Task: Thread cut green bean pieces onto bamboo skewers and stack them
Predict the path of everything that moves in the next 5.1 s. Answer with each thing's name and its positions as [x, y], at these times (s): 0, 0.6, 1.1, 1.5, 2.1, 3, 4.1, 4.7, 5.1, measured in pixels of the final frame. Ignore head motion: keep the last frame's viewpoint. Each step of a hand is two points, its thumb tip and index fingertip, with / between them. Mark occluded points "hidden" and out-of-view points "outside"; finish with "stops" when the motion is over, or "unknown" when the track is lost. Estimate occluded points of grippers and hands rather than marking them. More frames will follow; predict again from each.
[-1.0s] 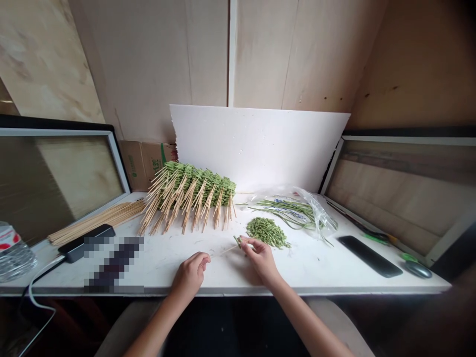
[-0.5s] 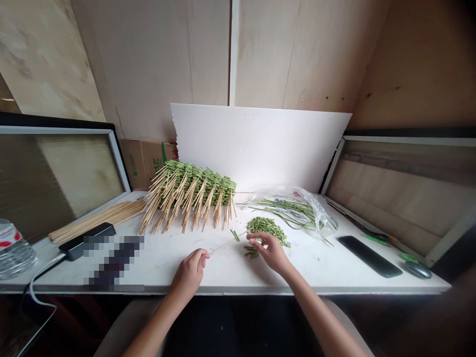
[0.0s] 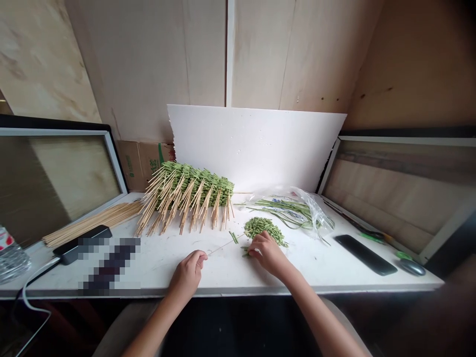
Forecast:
cut green bean piece: hidden [246, 249] [254, 235] [253, 232] [252, 234] [247, 235] [236, 234] stops
cut green bean piece: hidden hidden hidden hidden hidden hidden [246, 249] [253, 233] [250, 233]
right hand: [251, 251]/[249, 254] [251, 247]/[244, 251] [257, 232]/[253, 232] [261, 230]/[253, 231] [259, 231]/[251, 233] [254, 235]/[250, 232] [247, 247]/[246, 249] [257, 231]/[252, 230] [257, 229]/[251, 231]

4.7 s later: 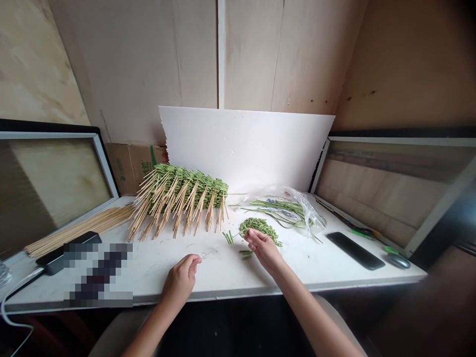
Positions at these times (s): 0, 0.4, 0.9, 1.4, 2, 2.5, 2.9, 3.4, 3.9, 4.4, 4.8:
cut green bean piece: [247, 234] [244, 234] [247, 233] [246, 234] [244, 235] [244, 236] [243, 236] [240, 236] [235, 240] [233, 236] [233, 236]
cut green bean piece: hidden hidden hidden hidden hidden hidden hidden hidden hidden [244, 251] [248, 236]
right hand: [250, 231]/[246, 230] [251, 230]/[245, 232] [254, 229]/[250, 227] [251, 231]/[247, 232] [250, 232]/[247, 231] [249, 234]/[248, 232] [249, 232]/[247, 232] [247, 233]/[244, 234] [237, 241]/[234, 240] [242, 252]/[243, 254] [249, 234]/[247, 236]

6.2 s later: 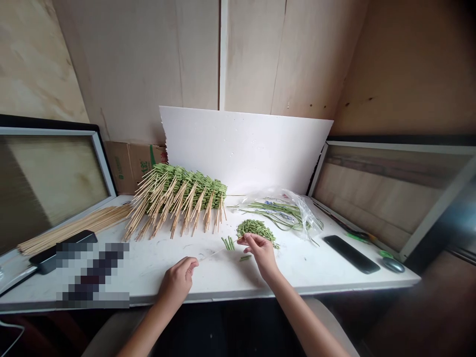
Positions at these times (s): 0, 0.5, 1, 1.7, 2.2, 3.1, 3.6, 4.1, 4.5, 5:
cut green bean piece: [242, 240] [238, 238] [232, 237] [233, 238] hidden hidden hidden hidden hidden hidden
cut green bean piece: hidden hidden hidden [247, 240] [241, 239] [242, 239] [239, 239] [238, 239] [235, 241] hidden
right hand: [247, 234]/[241, 238] [244, 236]/[240, 237] [238, 243]/[233, 243] [246, 241]/[246, 242] [250, 233]/[244, 236] [249, 234]/[245, 236] [246, 235]/[242, 238] [243, 237]/[239, 239] [237, 241]/[234, 243] [248, 232]/[244, 235]

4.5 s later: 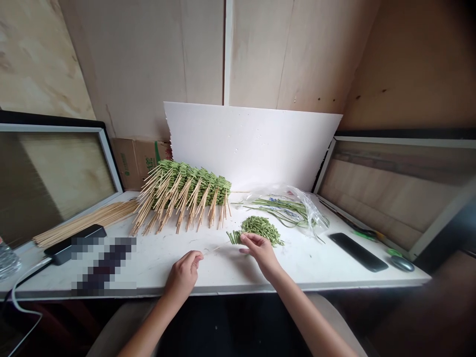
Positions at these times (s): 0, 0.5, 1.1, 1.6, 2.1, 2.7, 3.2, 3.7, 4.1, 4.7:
cut green bean piece: hidden [250, 232] [249, 229] [246, 237] [243, 243] [239, 233] hidden hidden hidden hidden
cut green bean piece: [249, 255] [249, 255] [249, 255] [249, 255] [249, 255] [249, 255] [253, 235] [246, 234] stops
right hand: [242, 237]/[239, 239] [253, 229]/[250, 231] [253, 230]/[248, 231] [252, 232]/[249, 233] [246, 242]/[245, 243] [249, 254]/[250, 254] [256, 229]/[252, 230] [254, 230]/[249, 231] stops

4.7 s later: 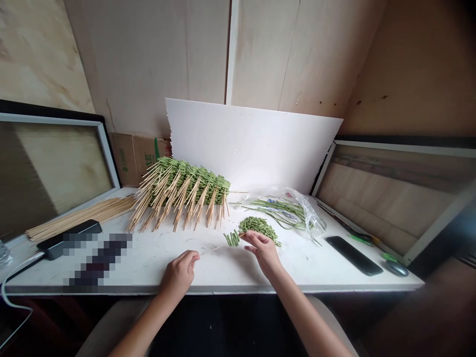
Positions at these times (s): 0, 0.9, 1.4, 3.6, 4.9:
bamboo skewer with bean pieces: [216, 247] [217, 246] [209, 246] [205, 246] hidden
long green bean: hidden hidden hidden [288, 203] [293, 177]
cut green bean piece: [242, 235] [240, 237] [233, 238] [226, 243] hidden
left hand: [190, 260]/[198, 260] [187, 260]/[197, 259] [182, 256]/[189, 258] [179, 254]/[183, 256] unknown
right hand: [249, 232]/[245, 233] [241, 237]/[239, 236] [295, 212]/[288, 212] [286, 200]/[285, 201] [297, 168]/[298, 168]

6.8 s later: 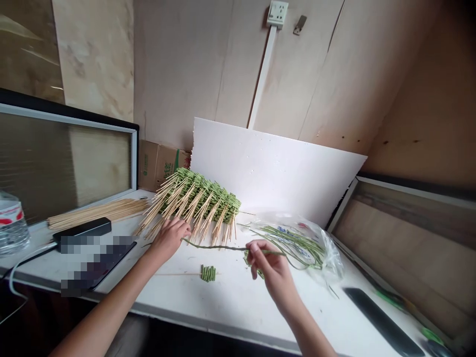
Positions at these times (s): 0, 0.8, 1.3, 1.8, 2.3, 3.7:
long green bean: [227, 248] [203, 278] [195, 279] [188, 280] [185, 277] [181, 281]
left hand: [184, 234]/[189, 236] [228, 280]/[230, 286] [231, 288]/[235, 286] [236, 297]/[235, 306] [231, 279]/[236, 283] [226, 284]/[232, 292]
right hand: [253, 246]/[247, 251] [242, 282]/[244, 276] [239, 290]/[233, 285] [236, 297]/[234, 300] [234, 291]/[238, 287] [239, 287]/[237, 285]

